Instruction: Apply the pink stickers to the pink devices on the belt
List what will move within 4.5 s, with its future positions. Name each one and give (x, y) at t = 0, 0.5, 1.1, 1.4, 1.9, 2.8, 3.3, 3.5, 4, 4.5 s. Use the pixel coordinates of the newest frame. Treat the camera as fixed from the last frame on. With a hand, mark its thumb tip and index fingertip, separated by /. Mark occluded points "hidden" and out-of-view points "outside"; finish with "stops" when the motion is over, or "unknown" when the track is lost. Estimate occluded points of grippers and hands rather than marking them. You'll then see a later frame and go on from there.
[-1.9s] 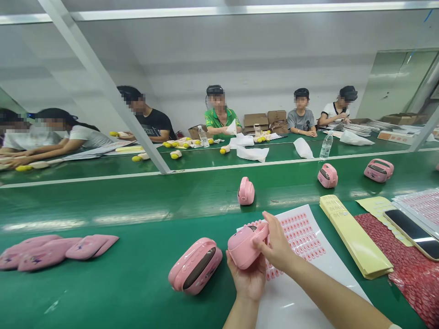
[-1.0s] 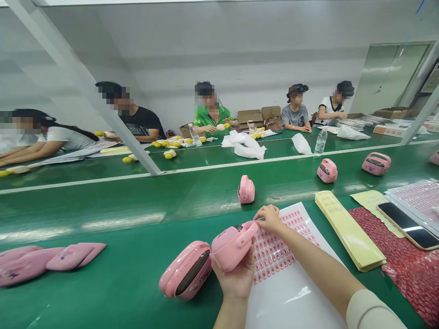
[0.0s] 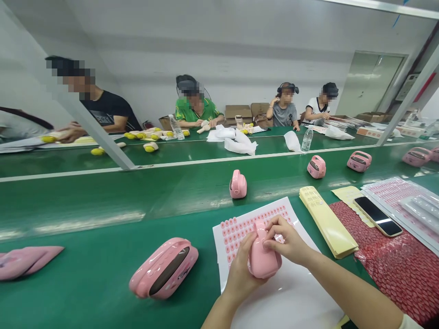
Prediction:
pink device with handle: (263, 251) (262, 250) (269, 257) (268, 253) (258, 245) (264, 243) (265, 245) (266, 244) (286, 165) (280, 174)
left hand: (268, 273)/(254, 235) (267, 270)/(253, 235) (272, 276)/(261, 240) (273, 285)/(250, 236) (254, 256)/(253, 234) (258, 253)/(260, 242) (266, 255)/(265, 237) (265, 255)/(264, 237) (278, 281)/(284, 255) (276, 283)/(283, 258)
right hand: (262, 244)/(265, 247) (268, 250)/(258, 239) (261, 235)/(261, 216) (270, 227)/(280, 230) (267, 221)/(267, 224) (274, 220)/(272, 219) (271, 222)/(271, 225) (273, 221)/(272, 222) (294, 164)/(296, 164) (275, 174)/(279, 172)

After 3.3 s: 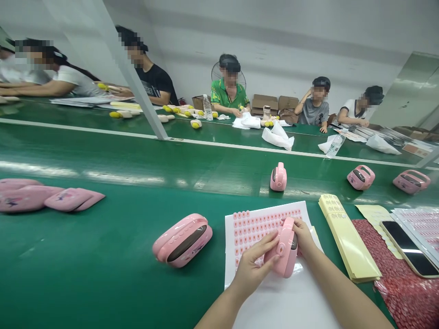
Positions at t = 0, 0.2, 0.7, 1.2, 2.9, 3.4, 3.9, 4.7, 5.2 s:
pink device with handle: (284, 249) (285, 247) (312, 168) (303, 176) (346, 181) stops
pink device with handle: (279, 177) (279, 177) (279, 177) (279, 177) hidden (266, 242) (270, 245) (262, 241) (270, 255)
left hand: (277, 256)/(280, 237) (276, 256)/(278, 237) (281, 285)/(291, 260) (278, 286)/(289, 262) unknown
right hand: (286, 223)/(284, 225) (288, 222)/(286, 224) (320, 169)/(322, 169) (297, 175)/(301, 173) (338, 217)/(340, 221) (290, 229)/(293, 233) (265, 238)/(269, 242) (333, 206)/(331, 209) (319, 214)/(318, 209)

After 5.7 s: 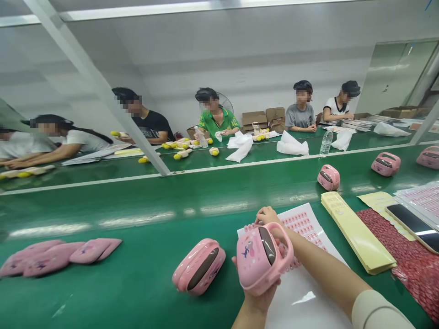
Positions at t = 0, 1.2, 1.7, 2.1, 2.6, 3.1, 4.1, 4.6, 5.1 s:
pink device with handle: (262, 258) (247, 247) (249, 251) (256, 250) (267, 248) (280, 255) (282, 256) (285, 256) (289, 262)
left hand: (234, 257)/(260, 244) (230, 251)/(252, 230) (237, 257)/(251, 244) unknown
right hand: (255, 225)/(256, 226) (255, 250)/(258, 242) (263, 212)/(258, 209) (253, 223)/(252, 224) (265, 225)/(269, 229) (275, 246)/(277, 249) (280, 246)/(275, 236) (289, 232)/(282, 228) (290, 234)/(278, 229)

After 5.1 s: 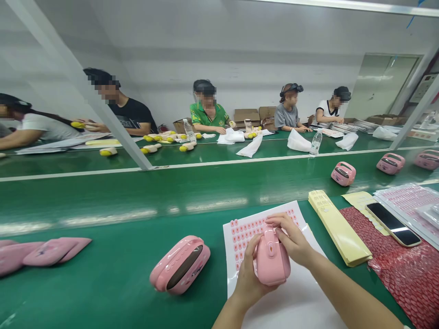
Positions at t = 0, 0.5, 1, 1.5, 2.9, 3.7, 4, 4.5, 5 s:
pink device with handle: (272, 256) (274, 187) (283, 178) (307, 175) stops
pink device with handle: (180, 265) (180, 265) (213, 262) (246, 259) (254, 255) (257, 254) (260, 254) (257, 256) (238, 254)
left hand: (280, 279)/(258, 238) (273, 251)/(268, 238) unknown
right hand: (276, 230)/(265, 226) (277, 183)/(278, 182) (285, 178)/(285, 172) (253, 239)/(248, 238) (322, 207)/(324, 211) (261, 245)/(267, 246) (273, 228)/(276, 231) (331, 205)/(332, 208) (339, 217)/(339, 218)

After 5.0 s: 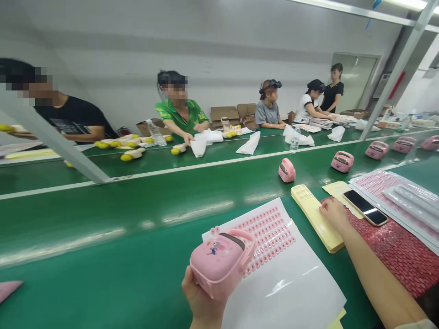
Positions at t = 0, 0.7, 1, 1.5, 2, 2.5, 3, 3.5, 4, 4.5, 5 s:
pink device with handle: (222, 262) (167, 256) (172, 254) (179, 256) (184, 255) (180, 262) (161, 267) (188, 255) (236, 255) (240, 258) (240, 257)
left hand: (188, 264)/(204, 243) (137, 283)/(171, 243) (155, 270)/(183, 237) (168, 264)/(188, 235) (169, 264)/(189, 237) (165, 271)/(188, 239) (140, 283)/(167, 247) (167, 264)/(180, 241) (251, 267)/(231, 237) (252, 271)/(235, 239) (252, 271)/(235, 239)
right hand: (320, 207)/(320, 208) (218, 228)/(216, 230) (203, 224)/(205, 227) (200, 233)/(202, 238) (202, 233)/(205, 218) (202, 231)/(204, 221) (216, 218)/(209, 213) (220, 222)/(219, 223) (236, 234)/(237, 234) (241, 246)/(240, 246) (241, 246)/(244, 246)

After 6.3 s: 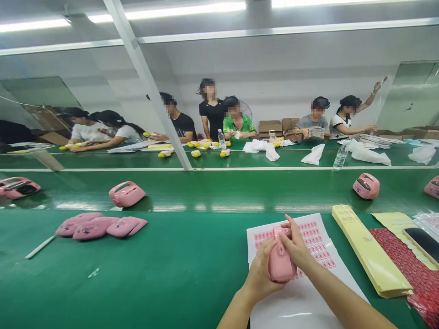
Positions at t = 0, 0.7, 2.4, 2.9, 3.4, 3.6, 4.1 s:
pink device with handle: (281, 257) (292, 184) (337, 190) stops
white sheet of pink stickers: (298, 275) (296, 270) (290, 300) (294, 297) (298, 288) (298, 285) (303, 286)
left hand: (285, 279)/(277, 242) (256, 238)/(248, 231) unknown
right hand: (281, 232)/(281, 220) (298, 186)/(298, 186) (283, 234)/(273, 229) (285, 265)/(280, 233) (287, 255)/(291, 245) (287, 255)/(290, 246) (286, 256)/(289, 249)

